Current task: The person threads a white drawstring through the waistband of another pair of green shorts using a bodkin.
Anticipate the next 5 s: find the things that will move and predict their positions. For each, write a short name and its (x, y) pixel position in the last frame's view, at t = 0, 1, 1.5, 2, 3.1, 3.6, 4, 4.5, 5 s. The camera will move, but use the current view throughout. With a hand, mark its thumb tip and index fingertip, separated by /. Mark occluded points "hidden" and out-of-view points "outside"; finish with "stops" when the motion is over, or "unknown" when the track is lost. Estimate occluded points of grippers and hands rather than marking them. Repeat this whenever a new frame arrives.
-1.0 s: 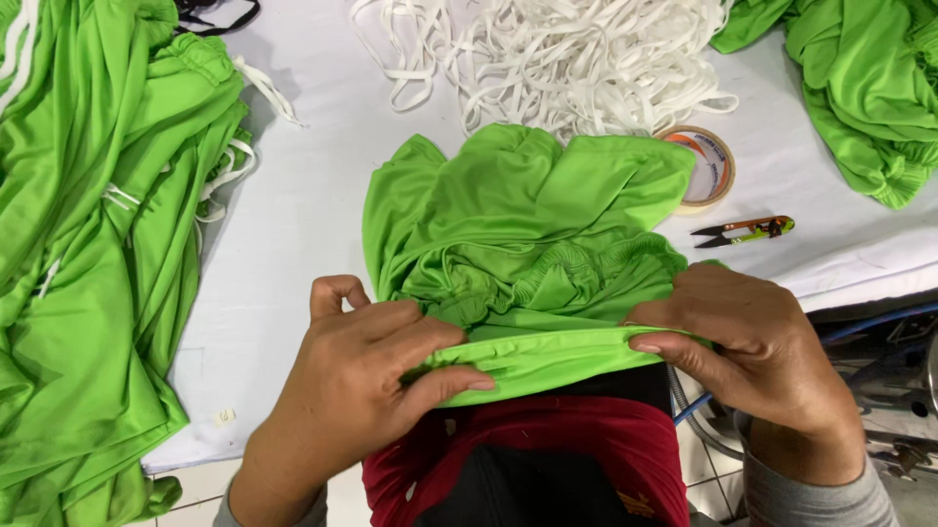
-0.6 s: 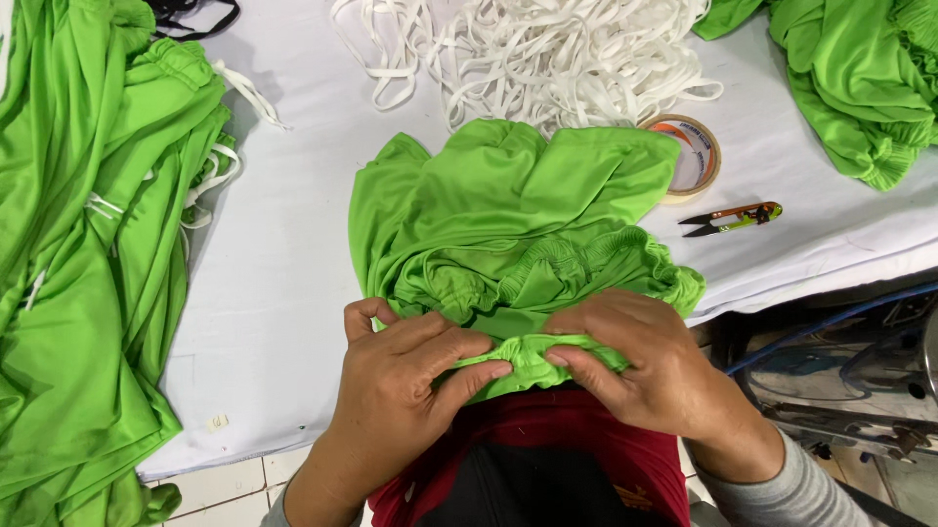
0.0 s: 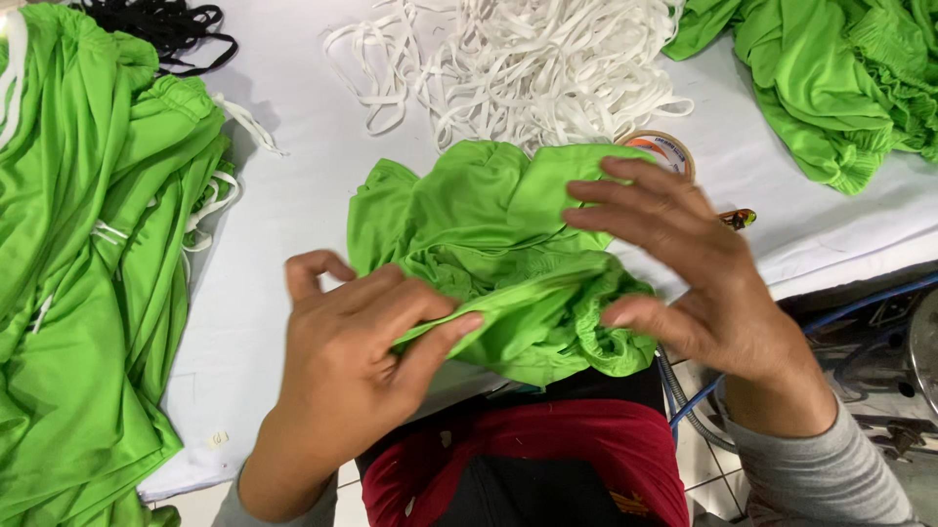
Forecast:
green shorts: (498, 261) (560, 205) (639, 278) (448, 192) (423, 232) (422, 225) (446, 232) (478, 254) (477, 257)
white drawstring: hidden (662, 286) (492, 187) (371, 116) (395, 184) (403, 180) (425, 180) (507, 203) (552, 205)
left hand: (475, 319)/(439, 343) (384, 185)/(421, 141) (605, 411)/(616, 335) (148, 335)/(153, 327) (462, 279)/(468, 265) (480, 299)/(470, 287) (429, 258)/(423, 266) (278, 343)/(282, 346) (291, 357)/(289, 355)
right hand: (601, 315)/(576, 232) (605, 192)/(614, 171) (858, 342)/(797, 304) (814, 178)/(796, 134) (582, 267)/(581, 265) (527, 301)/(530, 272) (614, 258)/(588, 240) (707, 324)/(697, 305) (665, 205)/(669, 203)

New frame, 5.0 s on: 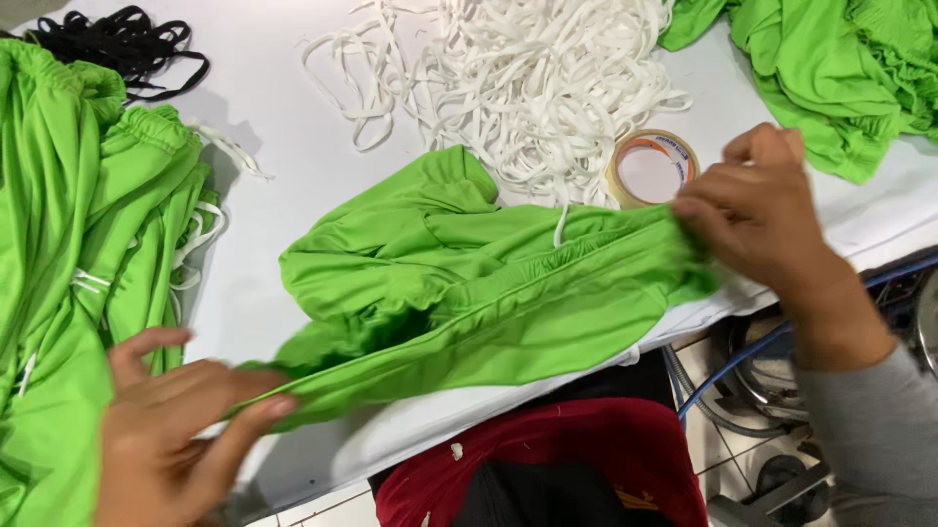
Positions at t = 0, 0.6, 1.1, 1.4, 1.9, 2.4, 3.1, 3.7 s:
green shorts: (484, 285) (483, 288) (493, 280) (489, 284) (499, 277) (505, 281) (500, 281) (477, 285)
white drawstring: (560, 227) (545, 235) (555, 235) (555, 230) (558, 228) (563, 231) (565, 234) (502, 268)
left hand: (294, 411)/(291, 407) (478, 400)/(451, 376) (500, 400)/(481, 398) (468, 381)/(447, 387) (502, 391)/(478, 367) (509, 388)/(498, 376) (508, 390)/(487, 388) (460, 398)/(466, 321)
right hand: (675, 216)/(678, 212) (582, 362)/(573, 357) (548, 382)/(535, 339) (624, 296)/(597, 261) (636, 357)/(624, 346) (564, 386)/(573, 372) (569, 371)/(558, 353) (607, 350)/(599, 333)

